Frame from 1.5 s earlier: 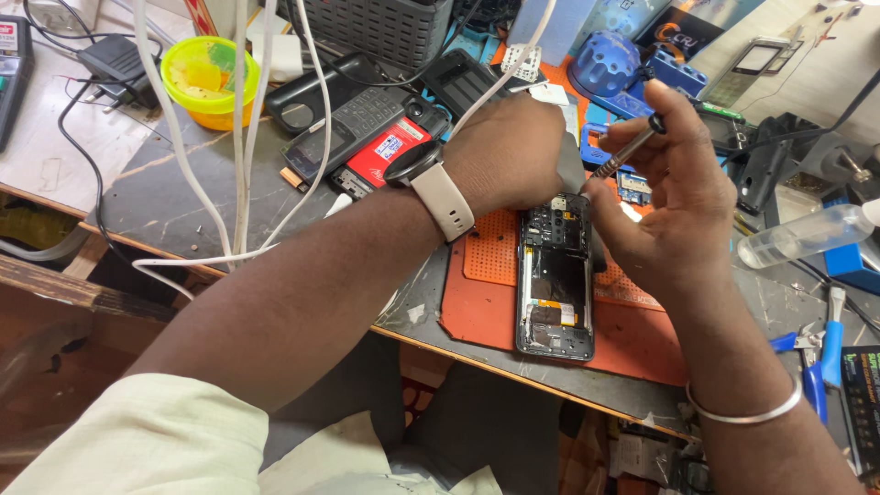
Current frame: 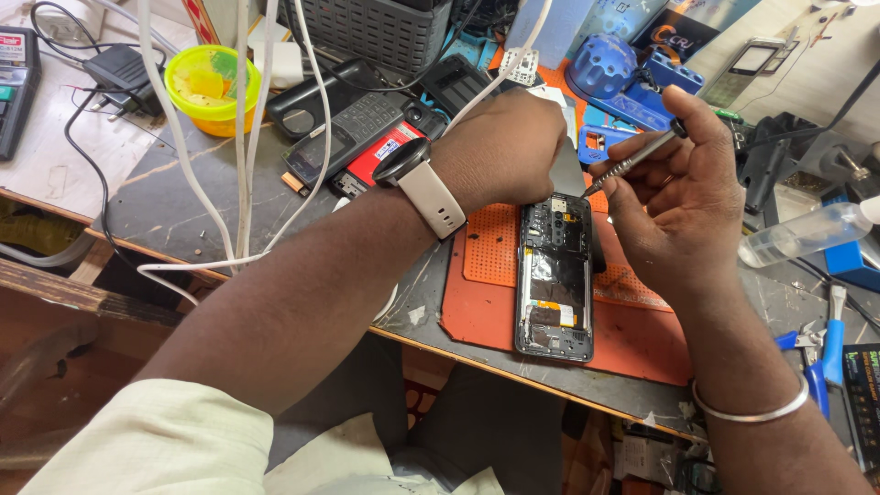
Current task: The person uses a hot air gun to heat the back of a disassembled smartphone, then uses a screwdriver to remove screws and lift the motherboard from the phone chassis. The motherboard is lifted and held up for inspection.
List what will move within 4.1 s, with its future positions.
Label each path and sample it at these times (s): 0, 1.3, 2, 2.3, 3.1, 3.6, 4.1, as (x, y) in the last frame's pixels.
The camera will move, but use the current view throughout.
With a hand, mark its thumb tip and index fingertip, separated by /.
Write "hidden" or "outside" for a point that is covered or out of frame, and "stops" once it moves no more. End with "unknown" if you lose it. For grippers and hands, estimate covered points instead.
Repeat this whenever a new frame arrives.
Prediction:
silver precision screwdriver: (634, 159) (631, 163) (641, 159) (652, 160) (615, 192) (592, 200) (582, 210)
left hand: (532, 187)/(538, 163) (524, 175)/(538, 160) (555, 210)/(552, 190) (521, 193)/(517, 180) (504, 217)/(493, 193) stops
right hand: (613, 184)/(670, 106) (610, 183)/(664, 110) (621, 177)/(697, 103) (629, 175)/(703, 101) (601, 209)/(640, 138) (580, 219)/(610, 144) (569, 220)/(587, 153)

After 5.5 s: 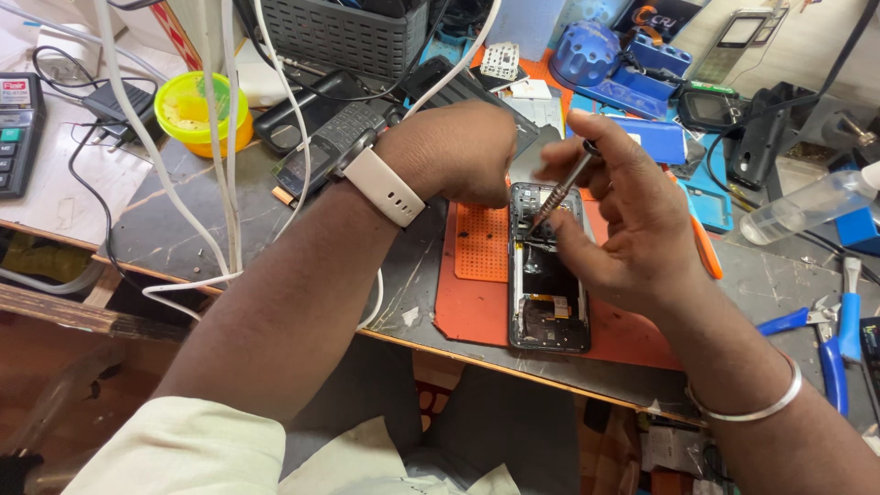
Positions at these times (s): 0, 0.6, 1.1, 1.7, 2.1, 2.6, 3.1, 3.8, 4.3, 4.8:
silver precision screwdriver: (562, 188) (557, 190) (559, 191) (613, 162) (603, 190) (597, 193) (591, 189) (581, 190) (586, 199) (578, 202)
left hand: (488, 202)/(475, 189) (496, 208)/(478, 182) (497, 208)/(477, 183) (534, 231)/(518, 211) (509, 203)/(485, 179) (506, 205)/(482, 178) (506, 204)/(487, 181) (529, 197)/(511, 181) (537, 252)/(525, 217) (522, 254)/(510, 221)
right hand: (553, 217)/(575, 121) (539, 222)/(563, 123) (539, 234)/(573, 130) (583, 185)/(644, 111) (583, 212)/(604, 140) (577, 216)/(586, 135) (578, 206)/(588, 134) (576, 214)/(591, 124) (582, 220)/(593, 132) (568, 214)/(593, 137)

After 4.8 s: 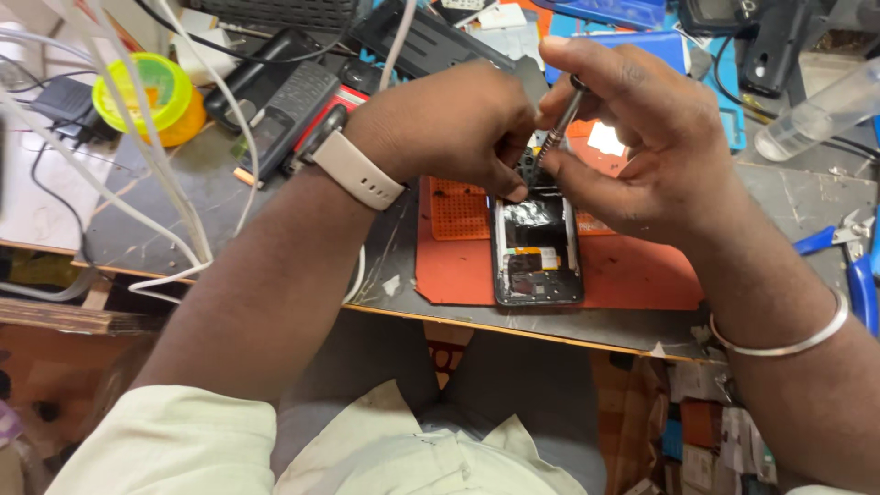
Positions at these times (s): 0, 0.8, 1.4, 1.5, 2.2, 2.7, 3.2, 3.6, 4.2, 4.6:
silver precision screwdriver: (558, 131) (555, 130) (562, 131) (553, 139) (578, 113) (621, 88) (617, 101) (608, 109) (600, 122) (611, 122)
left hand: (513, 199)/(496, 164) (524, 197)/(520, 172) (526, 193)/(513, 168) (533, 191)/(521, 160) (531, 207)/(518, 173) (520, 160)/(493, 139) (467, 144)/(453, 130) (471, 155)/(451, 131) (474, 155)/(456, 134) (472, 158)/(458, 135)
right hand: (551, 147)/(565, 47) (549, 163)/(546, 48) (549, 155)/(544, 46) (549, 160)/(543, 48) (558, 152)/(584, 19) (594, 114)/outside (598, 127)/(618, 21) (588, 136)/(602, 36) (595, 149)/(588, 65) (617, 140)/(605, 81)

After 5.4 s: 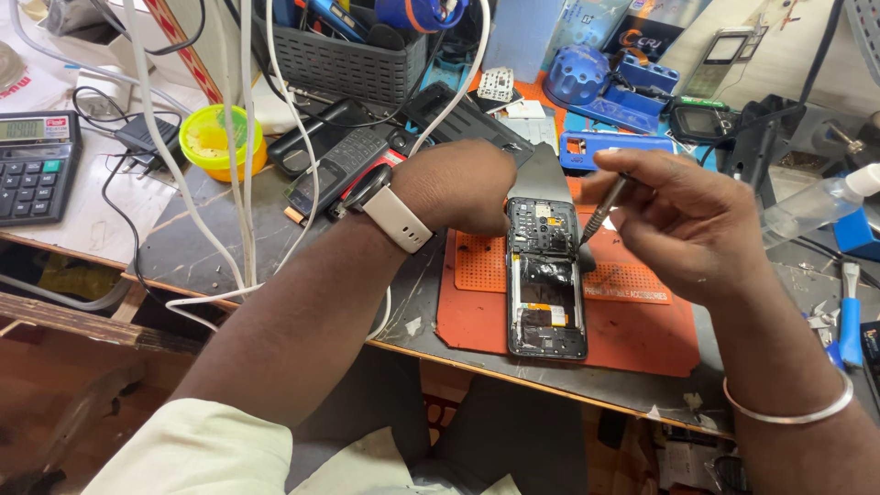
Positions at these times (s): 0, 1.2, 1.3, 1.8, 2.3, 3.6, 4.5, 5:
silver precision screwdriver: (602, 210) (541, 212) (542, 212) (631, 147) (640, 174) (606, 214) (612, 206) (612, 206)
left hand: (495, 230)/(480, 206) (509, 230)/(487, 203) (507, 230)/(488, 202) (498, 232)/(482, 207) (501, 234)/(483, 208) (498, 235)/(482, 208) (571, 256)/(562, 236) (554, 228)/(557, 216)
right hand: (611, 220)/(602, 163) (558, 248)/(558, 212) (548, 252)/(548, 212) (626, 176)/(598, 172) (623, 192)/(694, 104) (600, 238)/(602, 171) (603, 225)/(606, 147) (594, 245)/(612, 141)

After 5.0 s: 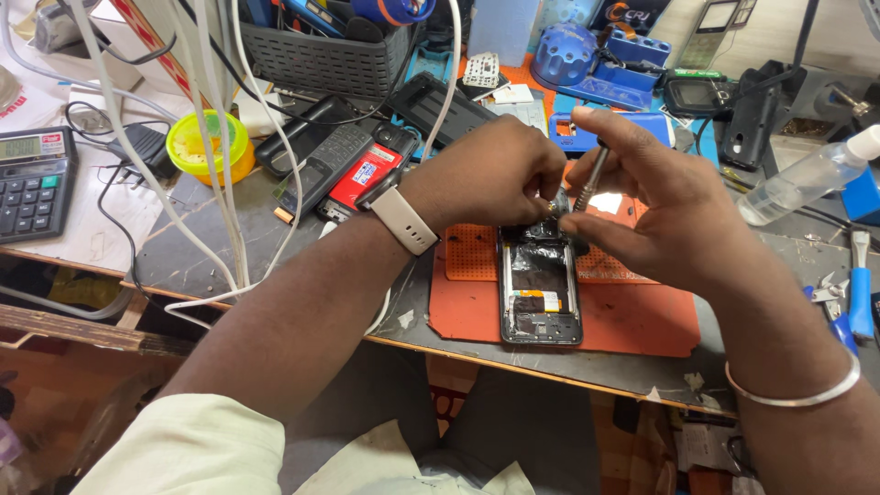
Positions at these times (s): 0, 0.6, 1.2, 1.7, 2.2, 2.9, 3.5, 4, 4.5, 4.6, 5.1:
silver precision screwdriver: (588, 183) (616, 141) (576, 145) (555, 147) (523, 152) (546, 144) (534, 131) (551, 125) (551, 137) stops
left hand: (538, 210)/(540, 198) (531, 210)/(524, 195) (469, 206)/(469, 189) (470, 207)/(471, 188) (478, 212)/(470, 191) (481, 206)/(477, 186) (523, 178)/(517, 157) (526, 184)/(521, 170) stops
right hand: (574, 223)/(581, 116) (592, 171)/(651, 78) (554, 163)/(600, 91) (541, 164)/(567, 86) (518, 144)/(514, 105) (541, 157)/(546, 79) (531, 147)/(543, 53) (544, 149)/(551, 51) (545, 156)/(556, 54) (538, 159)/(554, 59) (541, 165)/(556, 59)

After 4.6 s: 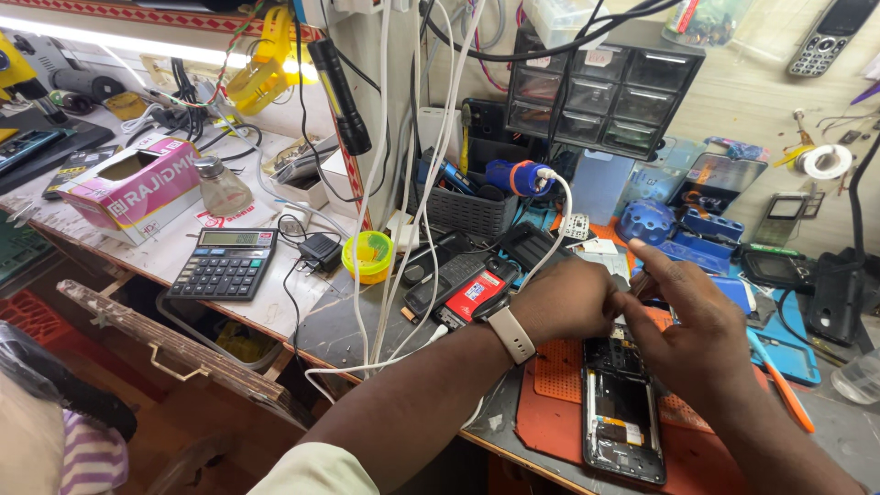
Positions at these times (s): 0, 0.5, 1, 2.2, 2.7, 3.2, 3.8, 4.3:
silver precision screwdriver: (630, 293) (631, 294) (627, 295) (623, 294) (600, 293) (604, 291) (613, 288) (611, 292)
left hand: (605, 329)/(596, 319) (603, 329)/(599, 316) (599, 321)/(588, 315) (567, 319)/(564, 302) (572, 323)/(563, 306) (590, 333)/(568, 317) (591, 322)/(584, 311) (591, 327)/(584, 310)
right hand: (616, 308)/(630, 242) (619, 312)/(632, 244) (620, 310)/(632, 242) (612, 307)/(636, 246) (596, 303)/(604, 242) (603, 298)/(604, 247) (601, 298)/(614, 242) (604, 306)/(614, 246)

